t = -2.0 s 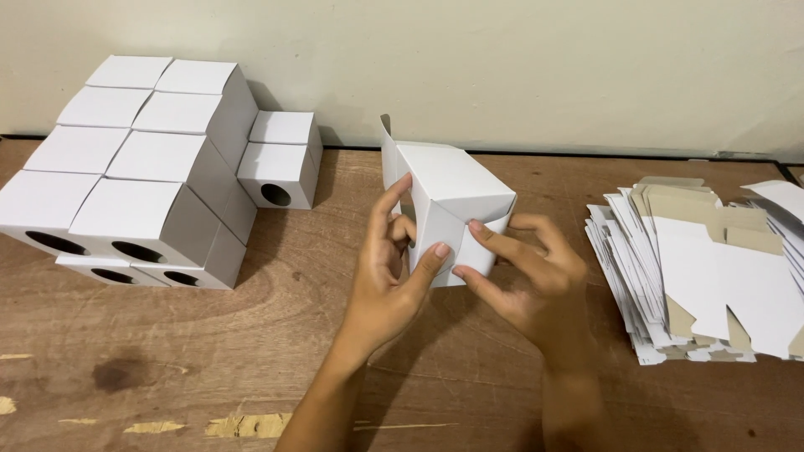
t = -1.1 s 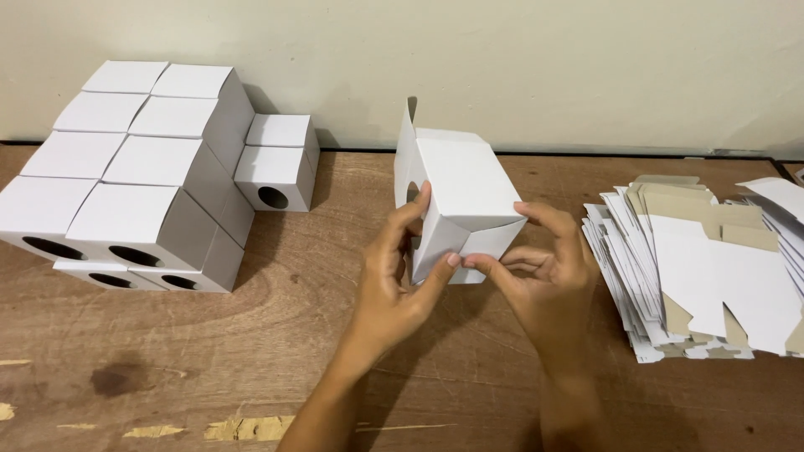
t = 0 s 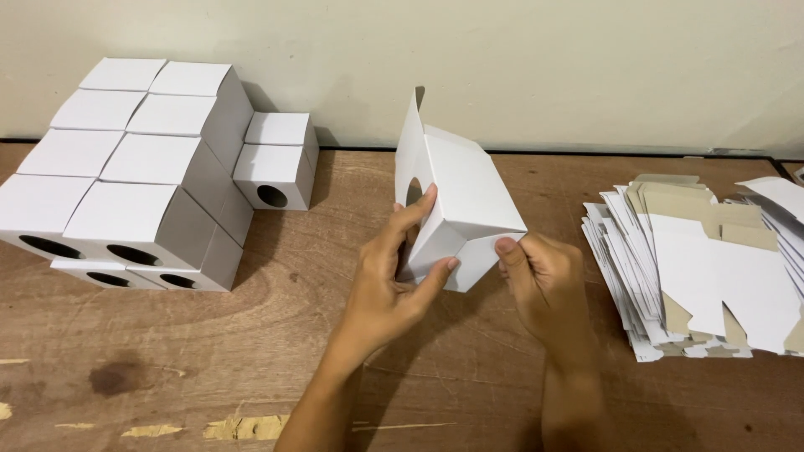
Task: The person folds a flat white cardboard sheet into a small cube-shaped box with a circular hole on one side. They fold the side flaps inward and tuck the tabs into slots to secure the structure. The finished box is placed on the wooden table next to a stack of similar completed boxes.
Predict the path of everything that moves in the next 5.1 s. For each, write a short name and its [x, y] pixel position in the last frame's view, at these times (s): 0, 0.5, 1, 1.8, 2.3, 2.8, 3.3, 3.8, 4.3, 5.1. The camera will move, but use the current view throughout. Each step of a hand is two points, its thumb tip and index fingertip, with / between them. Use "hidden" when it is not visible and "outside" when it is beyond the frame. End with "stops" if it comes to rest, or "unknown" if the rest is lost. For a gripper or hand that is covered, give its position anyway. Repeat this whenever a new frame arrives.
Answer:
white cardboard box with round hole: [457, 206] [447, 204] [441, 203] [490, 234] [511, 229] [488, 229] [458, 224] [471, 234] [462, 236] [464, 235]
left hand: [459, 264]/[441, 194] [450, 256]/[414, 177] [438, 252]/[390, 174] [445, 293]/[453, 229] [452, 277]/[468, 230] [460, 272]/[444, 260] [458, 267]/[451, 250] [455, 255]/[468, 240] [440, 260]/[452, 258] [447, 263]/[459, 266]
right hand: [495, 235]/[502, 278] [476, 249]/[493, 285] [456, 263]/[482, 294] [555, 245]/[530, 204] [489, 266]/[559, 199] [463, 290]/[517, 230] [471, 258]/[485, 253] [467, 260]/[476, 267] [465, 266]/[473, 264] [468, 269]/[479, 271]

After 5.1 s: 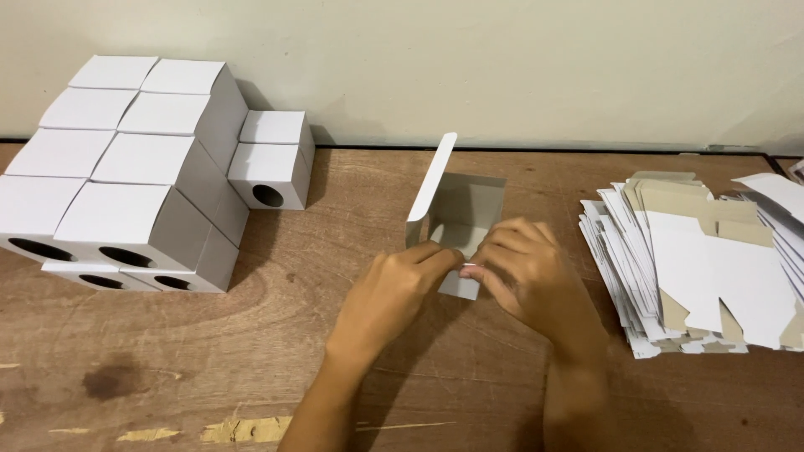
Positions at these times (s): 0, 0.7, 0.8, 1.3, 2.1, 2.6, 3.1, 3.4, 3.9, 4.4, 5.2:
left hand: [445, 263]/[456, 266] [441, 263]/[449, 265] [440, 260]/[448, 262] [422, 261]/[438, 259] [416, 269]/[439, 267] [425, 267]/[436, 271] [425, 263]/[428, 271] [438, 269]/[439, 271] [436, 264]/[438, 265] [446, 267]/[445, 270] [432, 259]/[439, 265]

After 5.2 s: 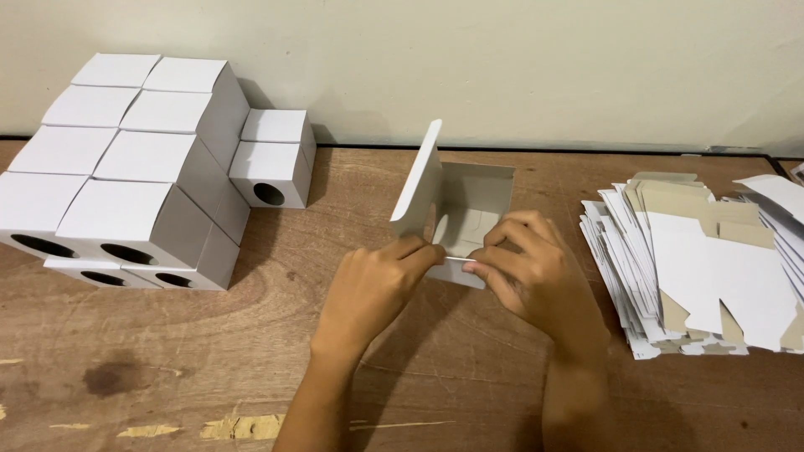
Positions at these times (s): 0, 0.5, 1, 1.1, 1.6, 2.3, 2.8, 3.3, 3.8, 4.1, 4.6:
white cardboard box with round hole: [465, 225] [465, 231] [464, 228] [461, 230] [456, 234] [453, 240] [458, 239] [463, 233] [468, 238] [461, 255] [461, 259]
left hand: [431, 258]/[438, 264] [423, 259]/[436, 261] [431, 262]/[439, 262] [431, 264]/[441, 266] [431, 263]/[443, 265] [432, 263]/[438, 264] [432, 271]/[440, 272] [421, 261]/[433, 264] [430, 261]/[445, 264] [435, 257]/[456, 229] [415, 284]/[431, 254]
right hand: [470, 263]/[479, 266] [463, 265]/[472, 260] [458, 267]/[471, 271] [454, 268]/[468, 272] [450, 275]/[462, 266] [451, 274]/[465, 276] [450, 276]/[463, 275] [456, 277]/[469, 277] [456, 281]/[466, 260] [455, 279]/[467, 264] [478, 262]/[467, 248]

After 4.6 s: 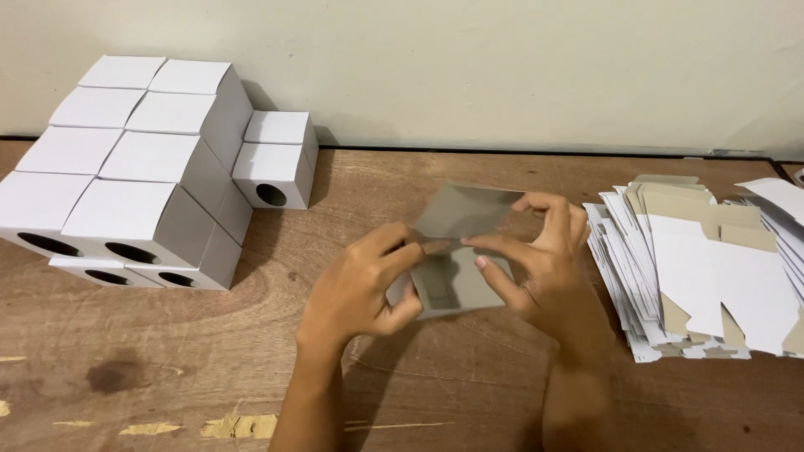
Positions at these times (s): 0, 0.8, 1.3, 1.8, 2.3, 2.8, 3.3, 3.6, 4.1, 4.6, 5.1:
white cardboard box with round hole: [461, 260] [453, 279] [458, 224] [448, 212] [447, 221] [450, 226] [449, 235] [452, 234] [457, 224] [448, 222] [447, 220]
left hand: [415, 284]/[431, 255] [385, 284]/[410, 267] [459, 298]/[457, 247] [440, 266]/[433, 271] [450, 260]/[440, 265] [452, 265]/[442, 270] [450, 265]/[432, 272] [454, 268]/[425, 266] [452, 269]/[427, 267] [462, 272]/[443, 269] [453, 271]/[438, 270]
right hand: [479, 263]/[468, 249] [509, 252]/[491, 239] [521, 247]/[516, 210] [508, 251]/[501, 215] [458, 269]/[456, 264] [455, 267]/[455, 266] [468, 268]/[474, 281] [473, 263]/[476, 281] [468, 262]/[474, 268] [471, 273]/[478, 281] [468, 273]/[480, 276]

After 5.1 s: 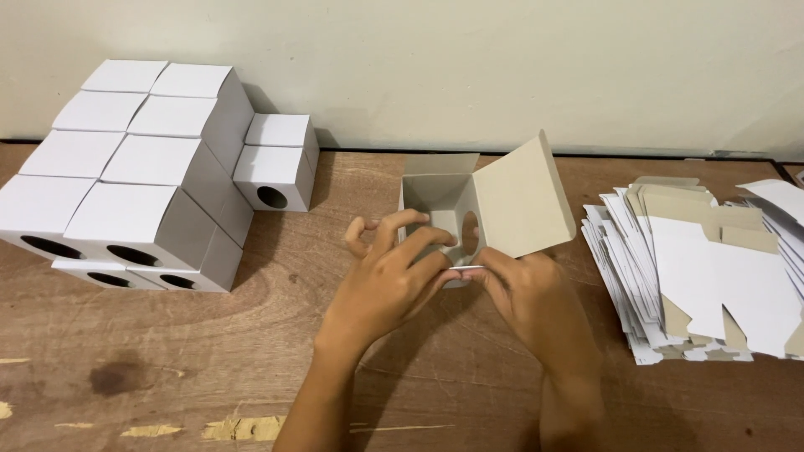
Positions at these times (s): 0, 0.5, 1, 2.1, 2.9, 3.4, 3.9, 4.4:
white cardboard box with round hole: [447, 222] [450, 221] [448, 222] [461, 221] [455, 233] [460, 250] [438, 281] [424, 275]
left hand: [453, 273]/[438, 272] [450, 272]/[438, 278] [454, 267]/[444, 280] [464, 278]/[439, 276] [476, 310]/[410, 181] [467, 302]/[430, 236] [410, 274]/[399, 229] [394, 273]/[388, 241]
right hand: [468, 275]/[480, 278] [464, 283]/[470, 275] [471, 278]/[476, 273] [477, 282]/[474, 270] [457, 308]/[481, 242] [500, 243]/[496, 203] [471, 269]/[457, 231] [460, 234]/[465, 194]

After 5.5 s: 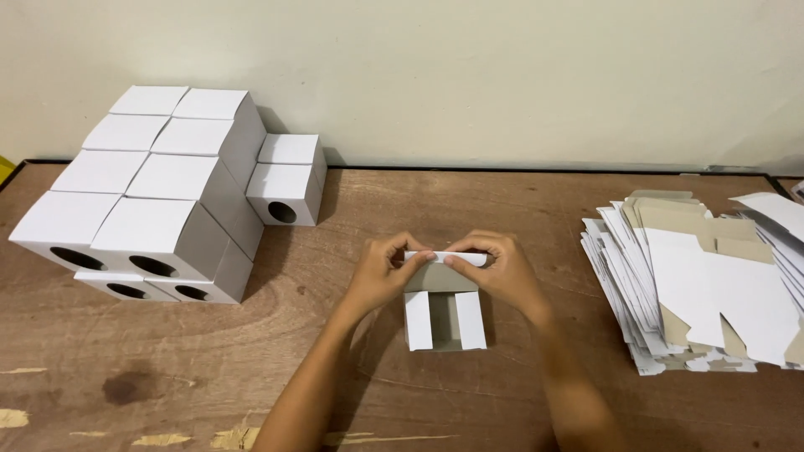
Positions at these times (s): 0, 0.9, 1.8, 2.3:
white cardboard box with round hole: [443, 310] [429, 306] [435, 290] [438, 292]
left hand: [435, 256]/[429, 256] [431, 259]/[429, 257] [408, 262]/[413, 255] [405, 297]/[402, 293]
right hand: [445, 260]/[443, 256] [449, 260]/[448, 259] [468, 256]/[468, 253] [464, 303]/[464, 279]

